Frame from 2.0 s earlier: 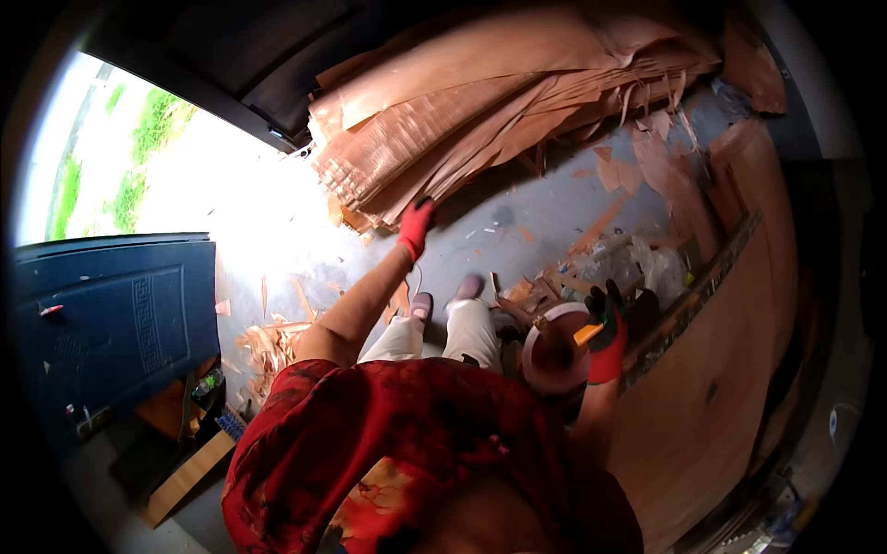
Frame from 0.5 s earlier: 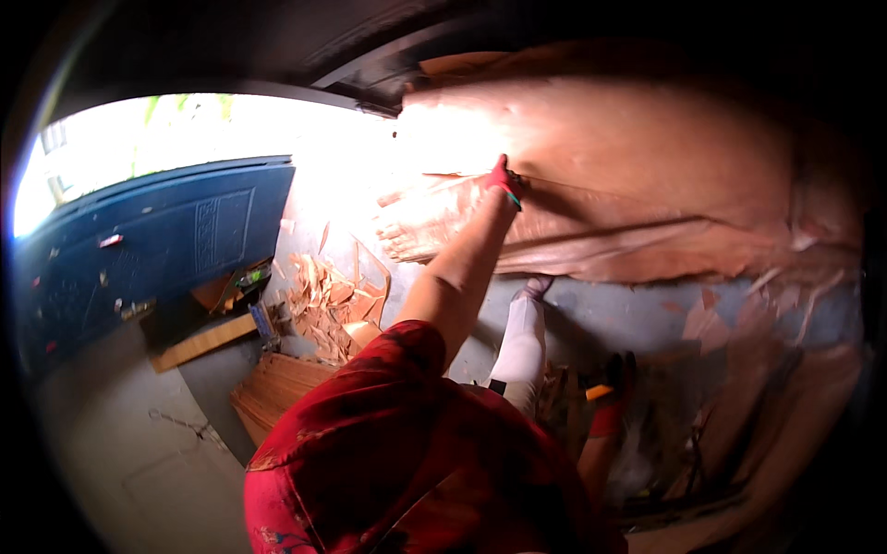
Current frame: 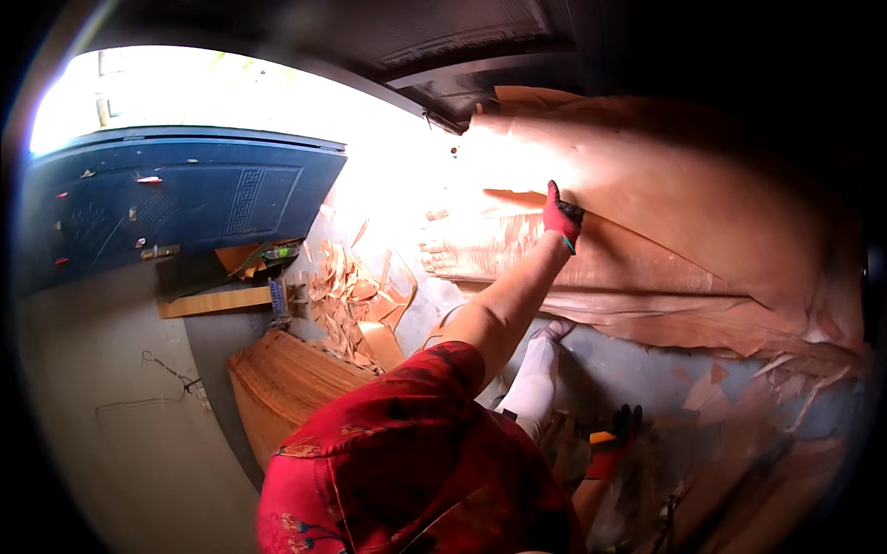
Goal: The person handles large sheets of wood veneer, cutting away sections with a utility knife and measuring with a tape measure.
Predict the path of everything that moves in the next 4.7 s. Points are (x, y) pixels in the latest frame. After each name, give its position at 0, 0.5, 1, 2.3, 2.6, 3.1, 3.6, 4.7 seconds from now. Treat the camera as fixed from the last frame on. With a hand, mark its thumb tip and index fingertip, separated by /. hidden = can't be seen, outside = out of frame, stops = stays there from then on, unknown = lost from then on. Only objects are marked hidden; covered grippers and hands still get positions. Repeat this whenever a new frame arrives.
large thin wood veneer sheet: (658, 194) (652, 200) (844, 416) outside outside outside outside outside
yellow and black utility knife: (604, 436) (609, 425) (644, 377) hidden hidden hidden hidden outside
left hand: (550, 184)/(557, 204) (584, 185)/(585, 173) (386, 152)/(464, 70) (209, 63)/(227, 37) (228, 91)/(251, 49) (227, 402)/(192, 396) outside outside
right hand: (630, 420)/(636, 406) (616, 411)/(632, 392) (680, 365)/(682, 350) unknown

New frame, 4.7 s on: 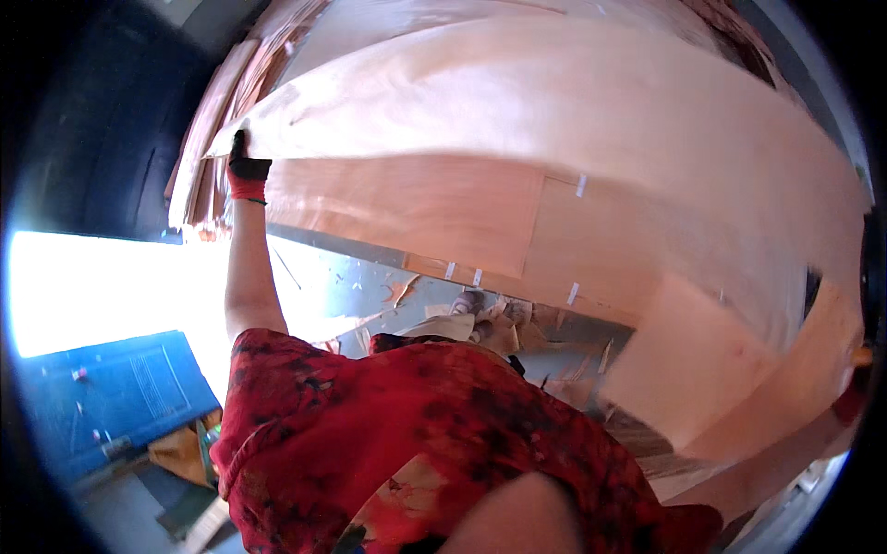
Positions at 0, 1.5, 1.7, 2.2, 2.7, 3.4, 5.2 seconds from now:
large thin wood veneer sheet: (568, 104) (658, 203) (691, 217) (685, 224) (769, 256) (773, 289) (713, 263)
yellow and black utility knife: hidden (694, 392) (685, 372) (692, 356) (800, 373) (807, 348) hidden
left hand: (236, 136)/(248, 122) (464, 176)/(444, 147) (636, 226)/(652, 186) (612, 172)/(617, 152) (621, 172)/(628, 152) (615, 227)/(626, 203) (582, 234)/(579, 207)
right hand: (697, 322)/(698, 294) (709, 368)/(715, 362) (694, 357)/(699, 352) (689, 353)/(689, 348) (799, 362)/(801, 355) (806, 348)/(812, 343) (767, 354)/(772, 349)

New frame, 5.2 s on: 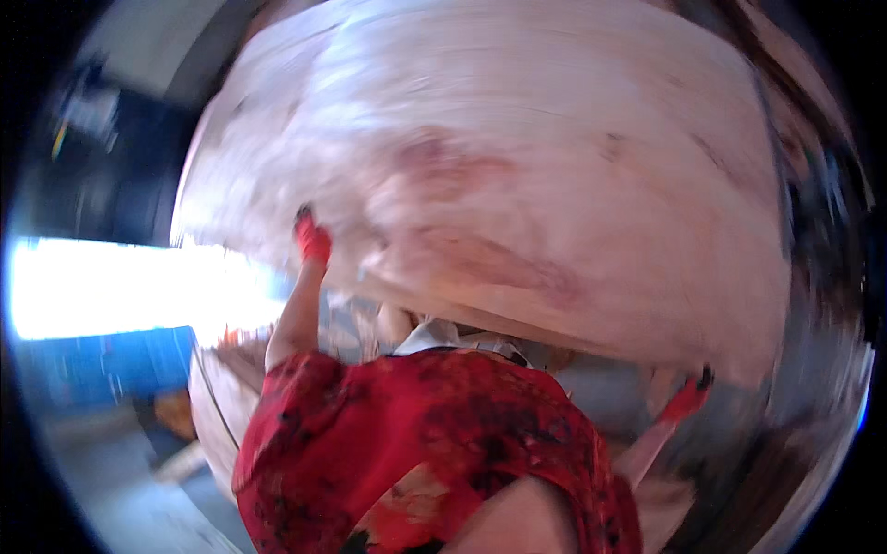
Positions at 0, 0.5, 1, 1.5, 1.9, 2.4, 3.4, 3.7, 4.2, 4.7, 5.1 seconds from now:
large thin wood veneer sheet: (485, 229) (466, 232) (458, 229) (444, 231) (446, 229) (459, 225) (462, 219) (460, 219) (454, 219) (464, 235) (423, 191)
left hand: (320, 226)/(307, 205) (290, 211)/(269, 212) (276, 217)/(259, 220) (262, 224)/(247, 230) (258, 224)/(243, 231) (233, 239)/(236, 239) (279, 259)/(279, 262) (269, 264)/(272, 264) (290, 249)/(271, 243) (282, 257)/(269, 251) (273, 296)/(262, 290)
right hand: (696, 373)/(709, 363) (624, 320)/(631, 296) (621, 307)/(630, 288) (609, 300)/(617, 276) (604, 295)/(613, 271) (593, 289)/(603, 263) (591, 289)/(603, 265) (593, 286)/(603, 265) (589, 290)/(603, 267) (573, 281)/(587, 265) (565, 283)/(578, 261)

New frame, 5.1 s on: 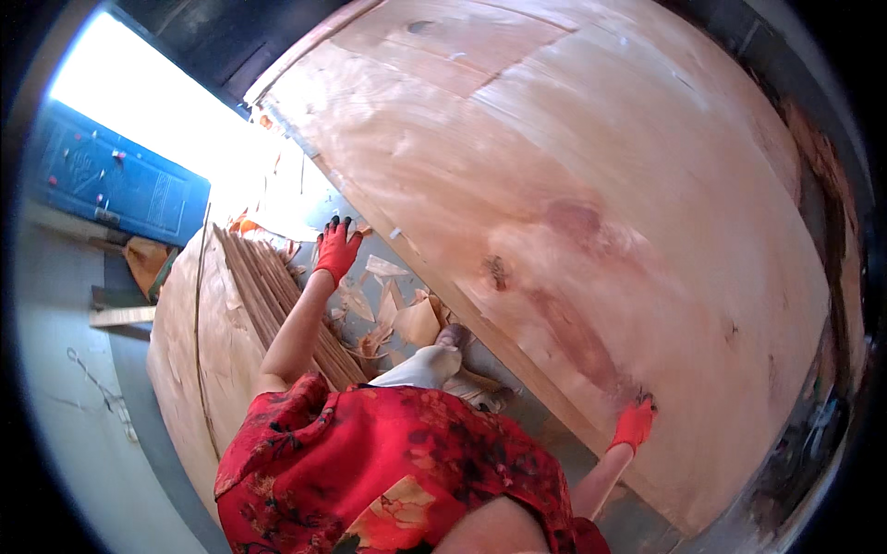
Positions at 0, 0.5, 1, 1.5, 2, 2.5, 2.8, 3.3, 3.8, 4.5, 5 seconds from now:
large thin wood veneer sheet: (520, 235) (520, 235) (520, 235) (520, 235) (364, 96) (362, 99) (392, 109) stops
yellow and black utility knife: hidden hidden hidden hidden hidden hidden hidden hidden hidden (392, 278) (447, 425)
left hand: (359, 235)/(347, 218) (329, 190)/(322, 179) (287, 134)/(280, 125) (278, 106)/(271, 111) (280, 89)/(276, 83) (288, 90)/(281, 79) (314, 84)/(311, 73) (315, 87)/(312, 75) (313, 92)/(309, 79) (363, 126)/(367, 105) (541, 267)/(569, 249)
right hand: (633, 408)/(650, 395) (649, 418)/(669, 414) (476, 169)/(489, 150) (426, 160)/(445, 139) (417, 153)/(442, 138) (410, 151)/(431, 137) (430, 160)/(452, 147) (437, 182)/(460, 168) (430, 174)/(445, 173) (382, 274)/(402, 274) (442, 417)/(462, 420)

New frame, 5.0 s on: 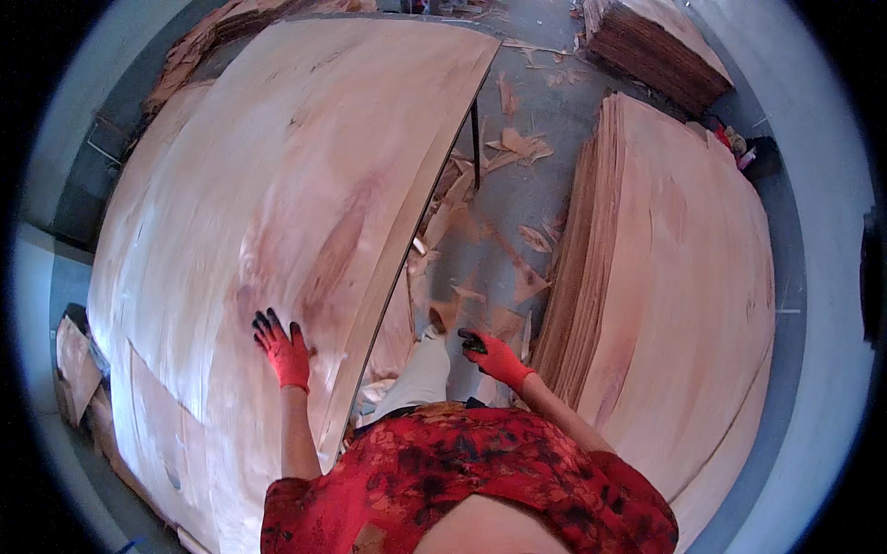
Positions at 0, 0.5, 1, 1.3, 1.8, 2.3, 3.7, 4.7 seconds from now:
large thin wood veneer sheet: (319, 270) (319, 270) (319, 270) (399, 98) (406, 73) (391, 97) (380, 143) (358, 172)
yellow and black utility knife: (474, 343) (568, 206) (545, 89) (522, 60) (494, 58) (510, 61) (483, 58) (339, 53)
left hand: (292, 326)/(267, 309) (428, 150)/(408, 130) (459, 100)/(436, 84) (459, 111)/(433, 97) (465, 107)/(438, 91) (453, 106)/(438, 95) (466, 81)/(457, 77) (473, 199)/(460, 209)
right hand: (467, 352)/(463, 332) (559, 210)/(559, 203) (542, 90)/(538, 89) (519, 59)/(514, 60) (491, 59)/(486, 54) (498, 58)/(491, 58) (472, 54)/(457, 55) (344, 60)/(324, 60)

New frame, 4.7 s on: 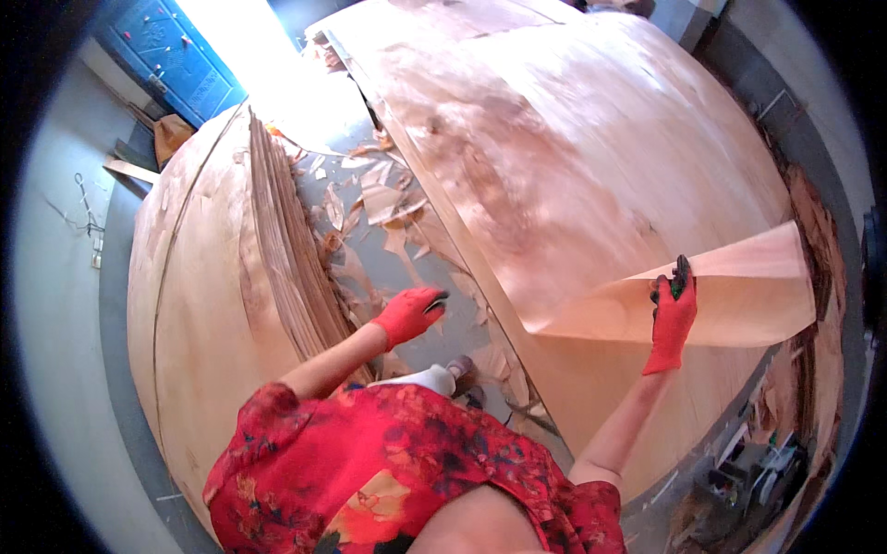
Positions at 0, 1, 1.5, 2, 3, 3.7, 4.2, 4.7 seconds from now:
large thin wood veneer sheet: (527, 222) (455, 95) (410, 39) (369, 28) (346, 3) (350, 0) (366, 8) (364, 9)
yellow and black utility knife: (679, 278) (443, 12) (393, 10) (372, 32) (369, 16) (367, 18) (346, 10) (340, 40)
left hand: (441, 310)/(444, 295) (302, 166)/(305, 169) (281, 124)/(285, 125) (311, 43)/(317, 45) (334, 23)/(335, 25) (338, 20)/(341, 28) (339, 29)/(342, 32) (334, 27)/(340, 28)
right hand: (665, 277)/(679, 259) (442, 16)/(445, 14) (394, 11)/(397, 7) (373, 32)/(377, 27) (369, 17)/(376, 10) (365, 19)/(373, 14) (350, 9)/(356, 4) (341, 43)/(348, 34)

